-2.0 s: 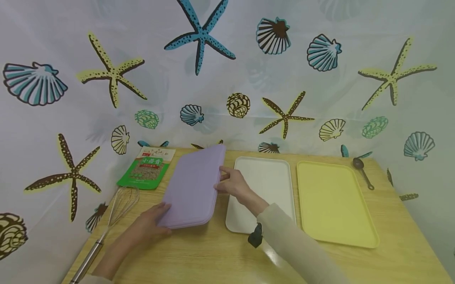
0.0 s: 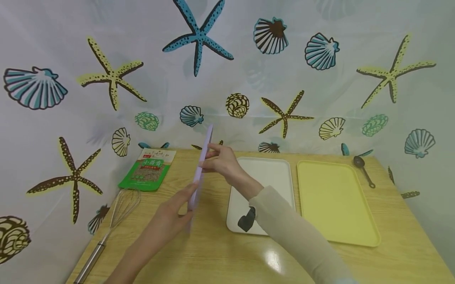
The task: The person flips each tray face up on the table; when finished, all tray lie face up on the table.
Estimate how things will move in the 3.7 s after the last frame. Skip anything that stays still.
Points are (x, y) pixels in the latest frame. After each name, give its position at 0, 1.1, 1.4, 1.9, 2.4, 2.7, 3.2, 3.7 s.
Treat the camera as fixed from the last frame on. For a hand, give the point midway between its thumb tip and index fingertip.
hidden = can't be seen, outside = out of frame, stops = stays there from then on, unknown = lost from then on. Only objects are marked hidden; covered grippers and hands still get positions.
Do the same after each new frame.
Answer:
purple plastic tray: (200, 174) (192, 180) (189, 180) (186, 181) (187, 183) (189, 182) (191, 184) (190, 186)
left hand: (188, 192) (174, 191) (167, 190) (155, 185) (148, 183) (150, 188) (150, 194) (149, 199)
right hand: (195, 153) (195, 159) (200, 181) (201, 189) (208, 191) (211, 186) (215, 184) (213, 183)

